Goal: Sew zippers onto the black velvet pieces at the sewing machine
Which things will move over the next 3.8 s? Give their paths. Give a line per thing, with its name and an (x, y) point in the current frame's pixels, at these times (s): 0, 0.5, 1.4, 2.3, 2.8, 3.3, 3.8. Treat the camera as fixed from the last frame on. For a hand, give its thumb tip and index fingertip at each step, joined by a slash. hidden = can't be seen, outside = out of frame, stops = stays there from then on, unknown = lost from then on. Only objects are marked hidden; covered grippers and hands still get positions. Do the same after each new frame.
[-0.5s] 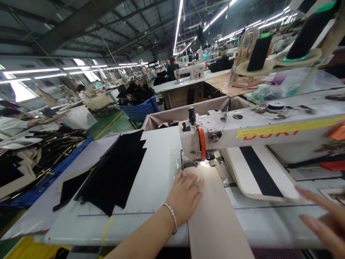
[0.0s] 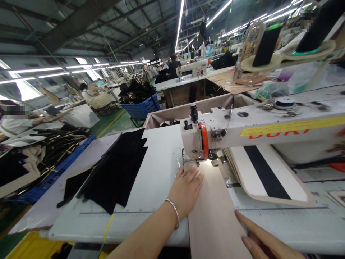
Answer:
black velvet piece with zipper: (117, 165) (117, 165) (119, 165) (166, 214) (174, 218) (170, 213) (190, 216)
beige fabric panel: (215, 212) (211, 212) (210, 211) (212, 216) (217, 222) (216, 218) (226, 222)
left hand: (201, 185)/(206, 176) (201, 184)/(207, 176) (133, 156)/(137, 153) (186, 176)/(181, 171) (193, 170)/(195, 171) (178, 162)/(175, 161) (194, 166)/(195, 167)

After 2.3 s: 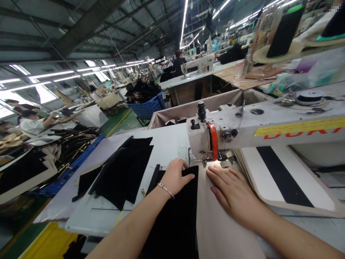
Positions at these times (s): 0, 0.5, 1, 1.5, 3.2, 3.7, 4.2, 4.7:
black velvet piece with zipper: (172, 214) (181, 219) (177, 214) (197, 218) (191, 206) (187, 193) (185, 177) (184, 163)
beige fabric panel: (221, 219) (226, 225) (225, 221) (236, 226) (234, 218) (229, 200) (223, 186) (221, 177)
left hand: (193, 176)/(188, 170) (200, 170)/(201, 171) (184, 162)/(181, 160) (201, 166)/(202, 167) (221, 256)/(227, 226) (215, 217)/(222, 200) (212, 228)/(221, 223) (210, 202)/(216, 200)

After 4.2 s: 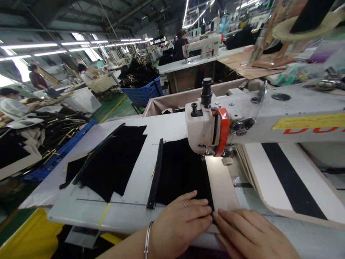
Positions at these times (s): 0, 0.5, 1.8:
black velvet piece with zipper: (179, 173) (179, 156) (175, 134)
beige fabric panel: (221, 183) (219, 173) (214, 160)
left hand: (205, 229)/(215, 223) (205, 200)/(211, 197) (198, 163)/(203, 162)
right hand: (230, 235)/(216, 219) (222, 210)/(212, 195) (209, 184)/(206, 163)

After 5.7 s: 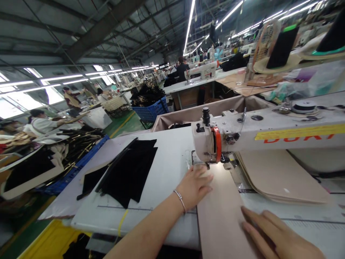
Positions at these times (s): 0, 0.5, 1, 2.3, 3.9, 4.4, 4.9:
black velvet piece with zipper: (128, 169) (129, 167) (130, 166) (199, 216) (194, 208) (193, 200) (189, 179)
beige fabric panel: (222, 214) (217, 207) (219, 209) (239, 227) (237, 214) (232, 203) (227, 188)
left hand: (210, 188)/(213, 176) (140, 165)/(142, 164) (145, 162)/(145, 164) (204, 170)/(204, 169) (217, 249)/(227, 222) (214, 205)/(219, 190) (218, 231)/(223, 227)
right hand: (250, 232)/(239, 209) (219, 202)/(213, 180) (218, 193)/(211, 176) (216, 195)/(212, 173) unknown

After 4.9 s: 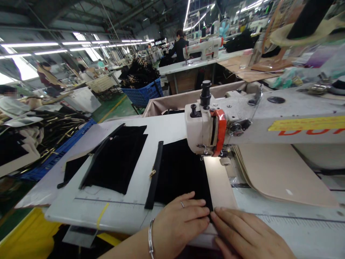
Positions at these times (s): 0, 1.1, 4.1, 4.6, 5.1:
black velvet piece with zipper: (178, 173) (174, 140) (164, 118) stops
beige fabric panel: (220, 183) (211, 162) (183, 116) stops
beige fabric panel: (283, 175) (283, 175) (216, 217) (214, 211) (210, 204)
left hand: (206, 232)/(211, 226) (199, 170)/(201, 169) (198, 185)/(207, 175) (195, 173)/(206, 167) (166, 159)/(171, 151)

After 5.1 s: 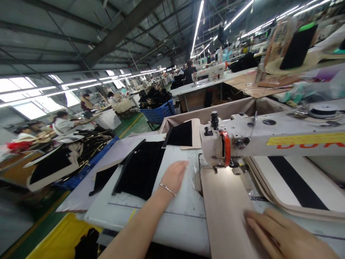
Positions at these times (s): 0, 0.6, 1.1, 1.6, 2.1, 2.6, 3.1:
black velvet piece with zipper: (140, 170) (140, 170) (167, 200) (167, 207) (203, 219) (208, 220) (206, 220)
beige fabric panel: (227, 214) (226, 207) (234, 225) (236, 225) (247, 232) (252, 236) (252, 235)
left hand: (183, 170)/(187, 164) (147, 164)/(152, 156) (185, 169)/(181, 163) (172, 161)/(177, 160) (212, 175)/(211, 175) (211, 172)/(212, 172) (215, 184)/(219, 182)
right hand: (256, 229)/(245, 214) (228, 197)/(218, 182) (226, 191)/(218, 178) stops

